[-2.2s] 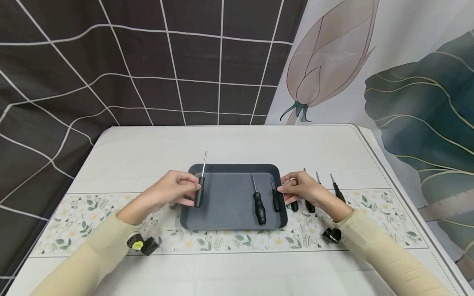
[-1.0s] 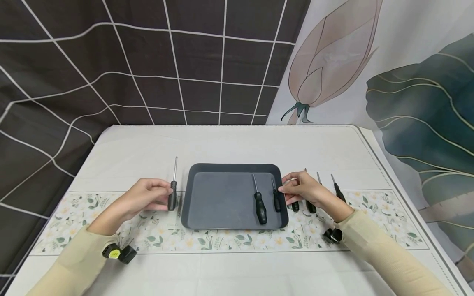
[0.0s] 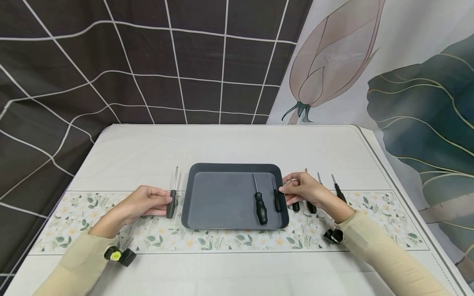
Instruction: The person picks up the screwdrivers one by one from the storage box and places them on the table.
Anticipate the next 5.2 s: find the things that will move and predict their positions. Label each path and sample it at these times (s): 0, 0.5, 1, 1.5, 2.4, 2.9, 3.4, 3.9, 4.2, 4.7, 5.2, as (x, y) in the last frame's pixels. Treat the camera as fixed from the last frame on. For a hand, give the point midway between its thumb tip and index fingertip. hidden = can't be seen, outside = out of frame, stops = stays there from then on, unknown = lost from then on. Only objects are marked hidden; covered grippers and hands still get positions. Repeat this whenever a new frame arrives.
left hand: (172, 200) (173, 202) (174, 203) (173, 203) (173, 196) (188, 185) (213, 183) (239, 189) (249, 198) (254, 203) (257, 205)

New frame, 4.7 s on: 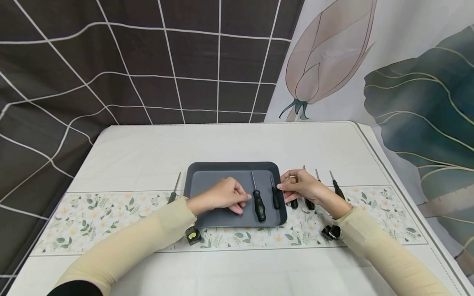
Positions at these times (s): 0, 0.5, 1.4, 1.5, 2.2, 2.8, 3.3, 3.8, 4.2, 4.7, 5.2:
large black screwdriver with thick handle: (258, 199) (258, 199) (258, 199) (258, 199) (258, 200) (257, 201) (256, 201) (254, 198) (252, 195) (247, 191) (242, 190)
left hand: (252, 201) (255, 203) (258, 203) (259, 204) (261, 203) (260, 204) (260, 205) (259, 200) (258, 196) (252, 192) (246, 191)

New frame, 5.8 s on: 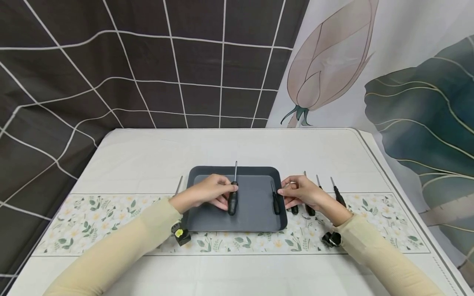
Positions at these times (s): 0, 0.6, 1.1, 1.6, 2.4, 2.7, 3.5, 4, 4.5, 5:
large black screwdriver with thick handle: (233, 192) (226, 191) (218, 189) (210, 187) (193, 183) (185, 182) (171, 186) (165, 189) (159, 192) (158, 194)
left hand: (238, 193) (229, 191) (222, 189) (213, 186) (195, 184) (187, 183) (175, 185) (168, 188) (164, 191) (163, 194)

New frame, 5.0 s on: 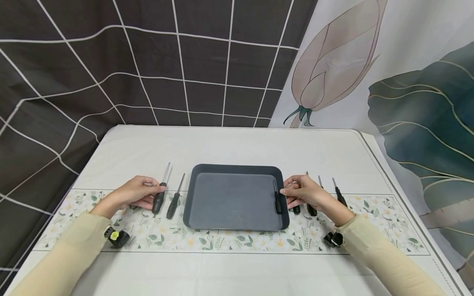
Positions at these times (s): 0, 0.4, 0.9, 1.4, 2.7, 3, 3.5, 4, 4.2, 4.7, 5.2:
left hand: (166, 191) (166, 193) (166, 194) (166, 194) (164, 191) (163, 189) (171, 184) (184, 182) (189, 182) (204, 183) (223, 186)

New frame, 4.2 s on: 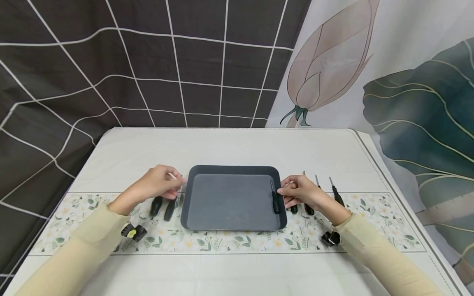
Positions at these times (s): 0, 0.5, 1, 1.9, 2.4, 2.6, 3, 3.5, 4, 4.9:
left hand: (186, 183) (201, 184) (220, 187) (257, 197) (268, 200) (271, 200) (276, 200) (280, 199) stops

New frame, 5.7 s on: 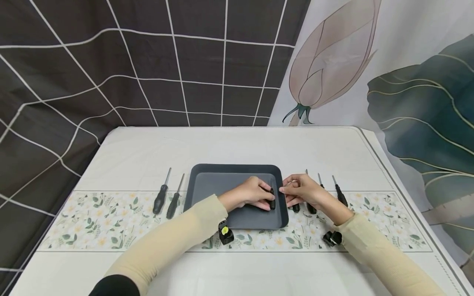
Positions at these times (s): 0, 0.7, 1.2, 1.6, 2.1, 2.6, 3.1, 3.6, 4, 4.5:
small black screwdriver: (272, 195) (258, 189) (237, 180) (220, 178) (197, 176) (175, 178) (154, 181) (143, 184) stops
left hand: (277, 196) (262, 189) (240, 180) (222, 178) (198, 176) (176, 177) (155, 180) (144, 182) stops

